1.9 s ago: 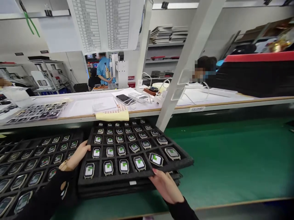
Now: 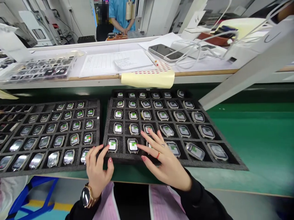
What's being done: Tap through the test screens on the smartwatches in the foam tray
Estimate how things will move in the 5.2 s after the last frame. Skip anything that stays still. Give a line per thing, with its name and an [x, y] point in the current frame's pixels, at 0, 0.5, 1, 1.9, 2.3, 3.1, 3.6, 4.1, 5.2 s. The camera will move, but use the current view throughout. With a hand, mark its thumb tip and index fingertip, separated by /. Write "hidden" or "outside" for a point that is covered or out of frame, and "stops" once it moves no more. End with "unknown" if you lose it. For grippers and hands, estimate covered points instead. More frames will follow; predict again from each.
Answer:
left hand: [107, 157]/[107, 147] [107, 156]/[107, 147] [108, 155]/[109, 146] [135, 162]/[144, 162] [136, 160]/[144, 161] [148, 156]/[150, 147] stops
right hand: [144, 153]/[136, 146] [139, 157]/[132, 146] [140, 156]/[134, 146] [161, 157]/[153, 149] [190, 156]/[182, 144] [189, 155]/[180, 147] [207, 158]/[200, 148] [214, 161]/[210, 149] [217, 144]/[208, 150]

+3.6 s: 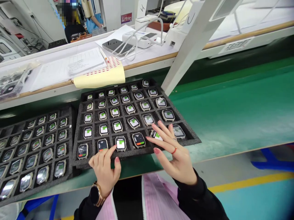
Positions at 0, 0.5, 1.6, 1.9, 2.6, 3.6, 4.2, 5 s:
left hand: [114, 156]/[114, 147] [115, 156]/[115, 147] [115, 155]/[115, 147] [114, 155]/[117, 146] [114, 156]/[113, 149] [122, 157]/[122, 155] stops
right hand: [156, 146]/[147, 139] [166, 145]/[159, 136] [166, 130]/[164, 136] [157, 128]/[158, 137] [165, 128]/[160, 130] [196, 136]/[181, 128] [202, 133]/[185, 128] [184, 116]/[168, 110]

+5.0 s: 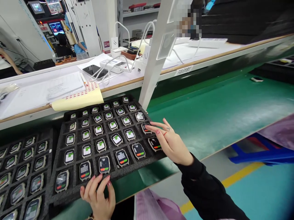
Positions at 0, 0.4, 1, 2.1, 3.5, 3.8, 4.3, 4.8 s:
left hand: [106, 179]/[107, 178] [106, 180]/[108, 179] [105, 186]/[109, 180] [106, 195]/[112, 188] [107, 199]/[112, 191] [107, 199]/[112, 192] stops
right hand: [156, 132]/[143, 127] [135, 140]/[125, 137] [119, 146]/[110, 144] [92, 155]/[88, 153] [63, 173]/[63, 164] [66, 169]/[63, 160] [68, 147]/[65, 146] [67, 147]/[64, 144]

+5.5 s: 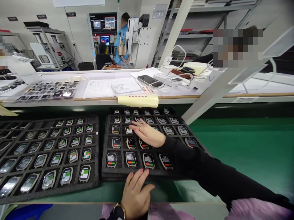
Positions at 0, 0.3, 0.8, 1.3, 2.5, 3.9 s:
left hand: [148, 188]/[154, 186] [149, 188]/[155, 186] [148, 188]/[154, 187] [147, 187]/[155, 186] [149, 182]/[155, 182] [149, 184]/[155, 182]
right hand: [134, 130]/[127, 129] [147, 131]/[139, 131] [149, 129]/[141, 127] [160, 131]/[151, 129] [190, 131]/[177, 129] [197, 133]/[182, 129]

